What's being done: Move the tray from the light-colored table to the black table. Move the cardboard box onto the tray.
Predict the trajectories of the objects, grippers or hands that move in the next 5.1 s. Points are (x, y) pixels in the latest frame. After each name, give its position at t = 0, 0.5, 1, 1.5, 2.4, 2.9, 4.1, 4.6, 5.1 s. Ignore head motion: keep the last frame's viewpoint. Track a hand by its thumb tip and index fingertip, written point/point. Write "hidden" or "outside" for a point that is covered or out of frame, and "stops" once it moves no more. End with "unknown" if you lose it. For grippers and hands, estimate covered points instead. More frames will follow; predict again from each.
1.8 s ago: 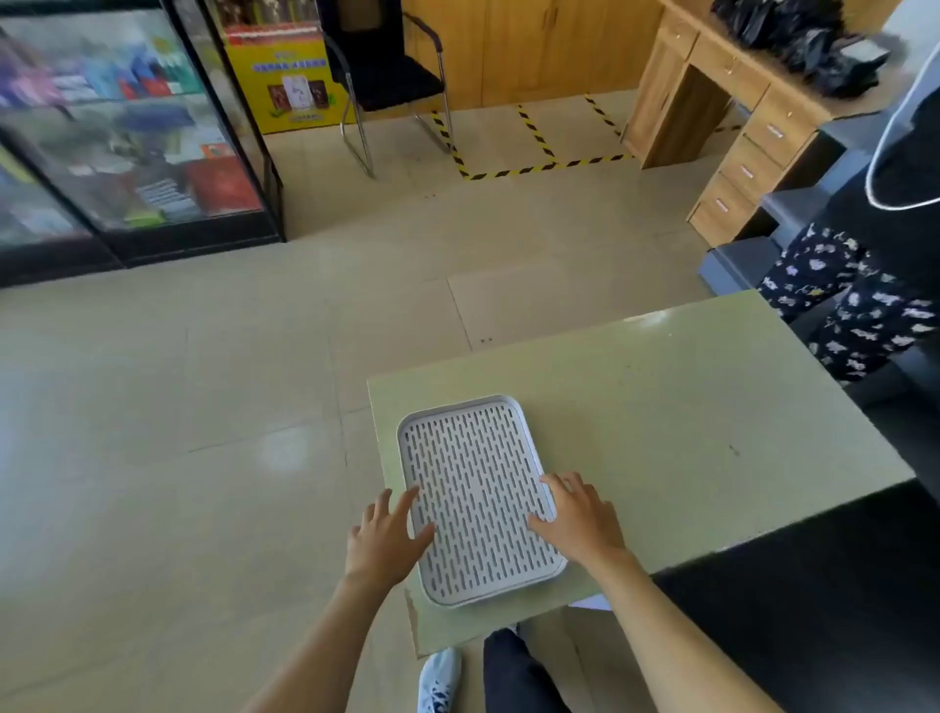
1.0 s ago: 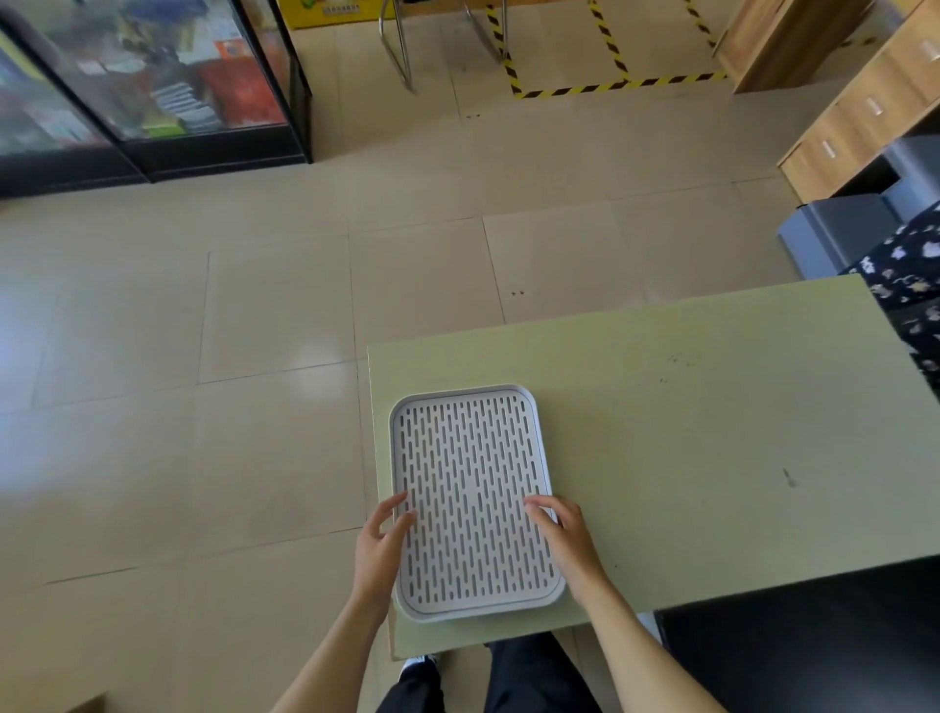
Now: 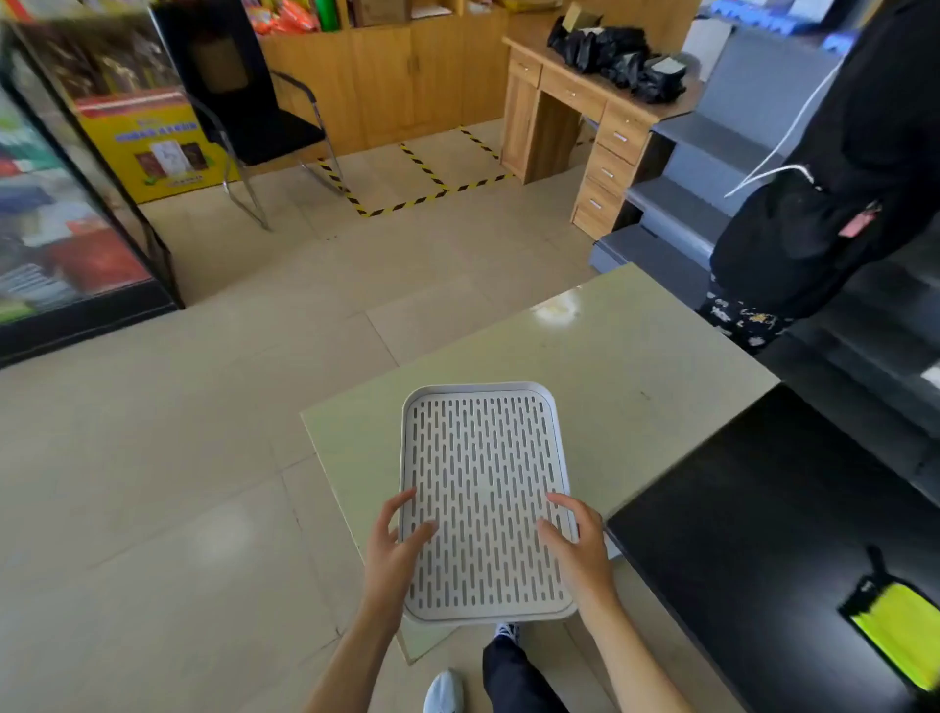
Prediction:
white perforated plastic tray: (486, 501) (691, 611) outside outside outside outside outside outside outside
left hand: (433, 526)/(419, 495) (622, 601)/(617, 552) outside outside outside outside outside outside outside
right hand: (540, 521)/(542, 499) (749, 682)/(777, 653) outside outside outside outside outside outside outside

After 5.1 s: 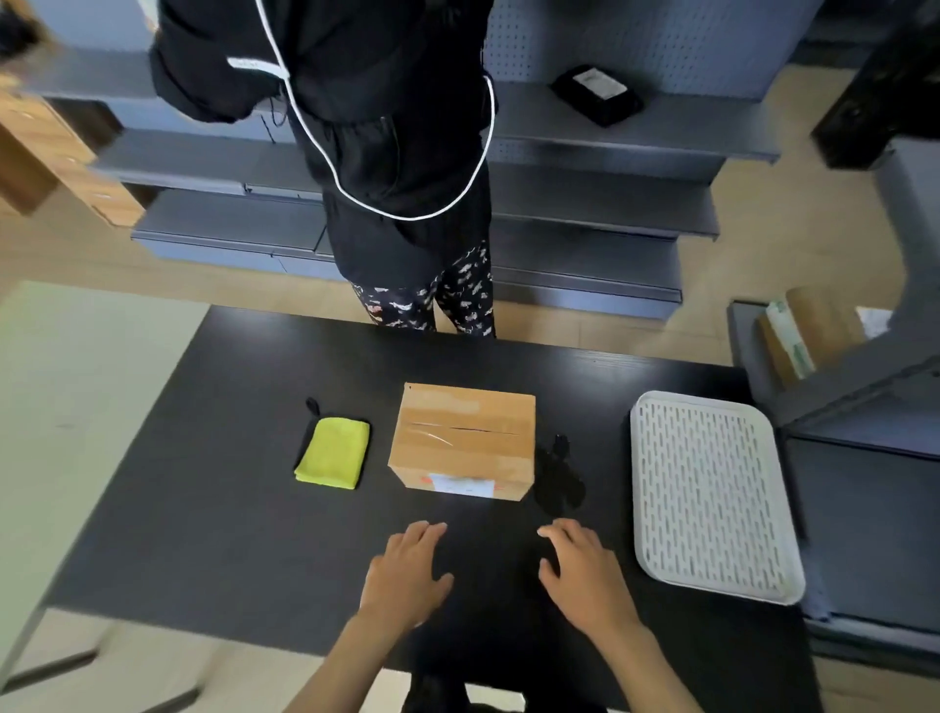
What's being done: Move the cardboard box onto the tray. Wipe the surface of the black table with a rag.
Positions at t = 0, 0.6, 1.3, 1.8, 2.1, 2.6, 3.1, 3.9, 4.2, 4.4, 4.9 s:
taped cardboard box with white label: (464, 441) (464, 441) (465, 437) (558, 387) (660, 393) (721, 416) (720, 425) (710, 426) (725, 429) stops
left hand: (450, 571)/(442, 521) (387, 483)/(385, 438) (422, 460)/(419, 411) (516, 409)/(510, 350) (634, 408)/(628, 351) (730, 430)/(717, 377) (739, 427)/(728, 377) (716, 436)/(710, 392) (643, 428)/(638, 379) (569, 438)/(563, 396) (389, 469)/(388, 437)
right hand: (544, 557)/(538, 527) (507, 485)/(508, 466) (496, 453)/(511, 426) (608, 413)/(637, 380) (739, 413)/(768, 386) (822, 431)/(844, 408) (827, 432)/(848, 411) (817, 439)/(833, 406) (726, 428)/(719, 400) (642, 434)/(632, 408) (462, 465)/(461, 436)

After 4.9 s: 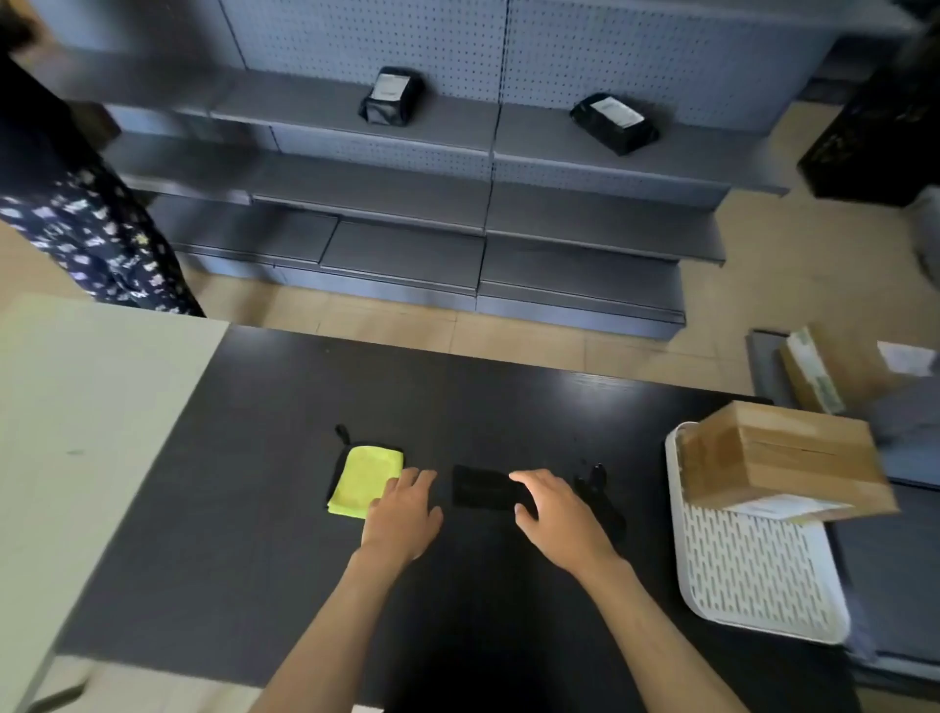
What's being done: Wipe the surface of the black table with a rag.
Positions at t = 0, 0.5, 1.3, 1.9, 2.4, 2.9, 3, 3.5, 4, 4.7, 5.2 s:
yellow rag with black trim: (364, 481) (365, 481) (453, 484) (461, 471) (475, 484) (463, 513) (463, 478) (487, 532) (521, 461) (540, 573) (576, 440)
left hand: (438, 507)/(432, 472) (386, 514)/(363, 480) (454, 521)/(456, 502) (396, 545)/(402, 527) (400, 549)/(408, 533) (392, 532)/(402, 515) (387, 534)/(396, 518) (418, 525)/(425, 501) (425, 533)/(431, 480) (438, 529)/(447, 486) (487, 540)/(501, 495)
right hand: (518, 504)/(513, 473) (430, 521)/(427, 492) (487, 527)/(486, 497) (459, 499)/(447, 472) (452, 489)/(461, 491) (447, 529)/(452, 519) (446, 488)/(453, 479) (478, 529)/(480, 530) (512, 466)/(512, 452) (537, 578)/(530, 560) (571, 447)/(565, 431)

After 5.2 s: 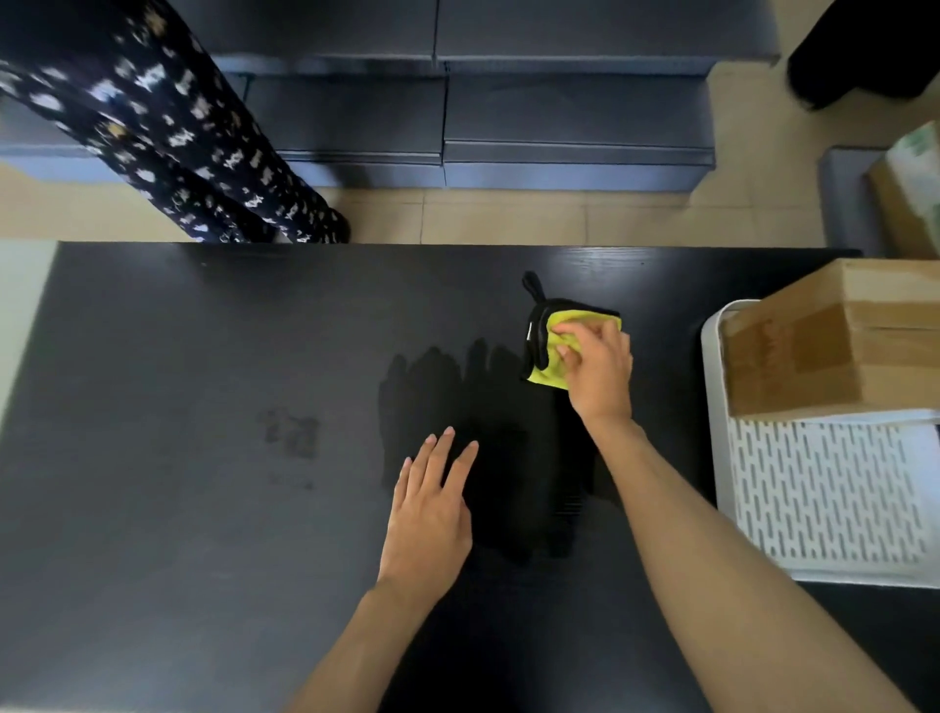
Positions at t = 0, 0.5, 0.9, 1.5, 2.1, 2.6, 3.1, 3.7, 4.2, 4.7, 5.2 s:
yellow rag with black trim: (573, 345) (609, 533) (621, 361) (639, 571) (637, 478) (635, 558) (361, 565) (608, 545) (456, 547) (297, 534) (319, 327)
left hand: (453, 503)/(467, 442) (503, 495)/(510, 434) (504, 513)/(519, 447) (520, 524)/(520, 450) (469, 539)/(460, 464) (385, 564)/(378, 496) (269, 600)/(256, 527) (282, 590)/(259, 517) (273, 571)/(262, 513) (187, 521)/(191, 458) (186, 532)/(190, 454)
right hand: (567, 356)/(556, 335) (602, 551)/(587, 522) (616, 370)/(600, 348) (640, 610)/(621, 572) (627, 500)/(614, 473) (608, 594)/(616, 552) (337, 604)/(337, 564) (592, 571)/(591, 542) (430, 574)/(436, 543) (288, 579)/(266, 508) (264, 340)/(303, 295)

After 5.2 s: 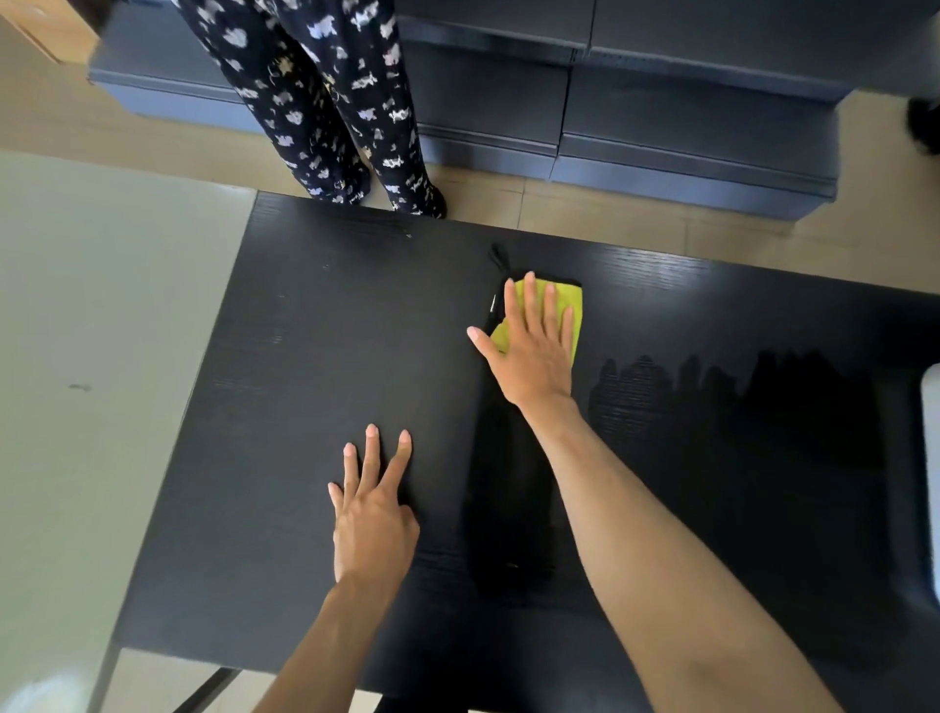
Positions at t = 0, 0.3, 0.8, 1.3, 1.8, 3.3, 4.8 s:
yellow rag with black trim: (536, 320) (537, 332) (531, 550) (589, 375) (593, 369) (795, 354) (547, 386)
left hand: (389, 511)/(398, 433) (390, 513)/(400, 434) (423, 475)/(427, 412) (425, 462)/(440, 393) (427, 464)/(442, 394) (634, 452)/(641, 397) (459, 515)/(459, 451)
right hand: (482, 327)/(517, 284) (504, 350)/(516, 300) (498, 584)/(510, 514) (545, 388)/(570, 341) (559, 392)/(573, 340) (755, 367)/(781, 321) (516, 408)/(528, 355)

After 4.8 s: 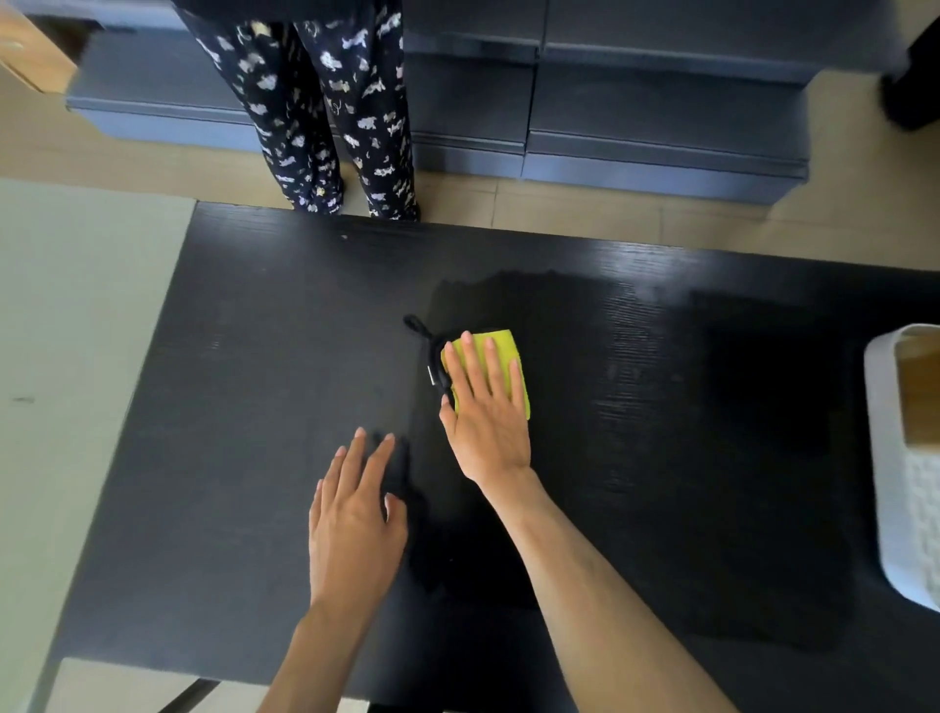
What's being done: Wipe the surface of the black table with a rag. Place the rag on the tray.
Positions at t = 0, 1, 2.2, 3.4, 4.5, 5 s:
yellow rag with black trim: (480, 376) (796, 453) (537, 531) (758, 675) (722, 626) outside
left hand: (388, 507)/(386, 444) (563, 573)/(568, 506) (403, 645)/(390, 577) (703, 698)/(742, 654) (670, 582)/(704, 567) (889, 584)/(926, 573)
right hand: (450, 399)/(460, 346) (758, 468)/(784, 420) (501, 552)/(518, 501) (777, 699)/(768, 627) (774, 654)/(783, 610) outside

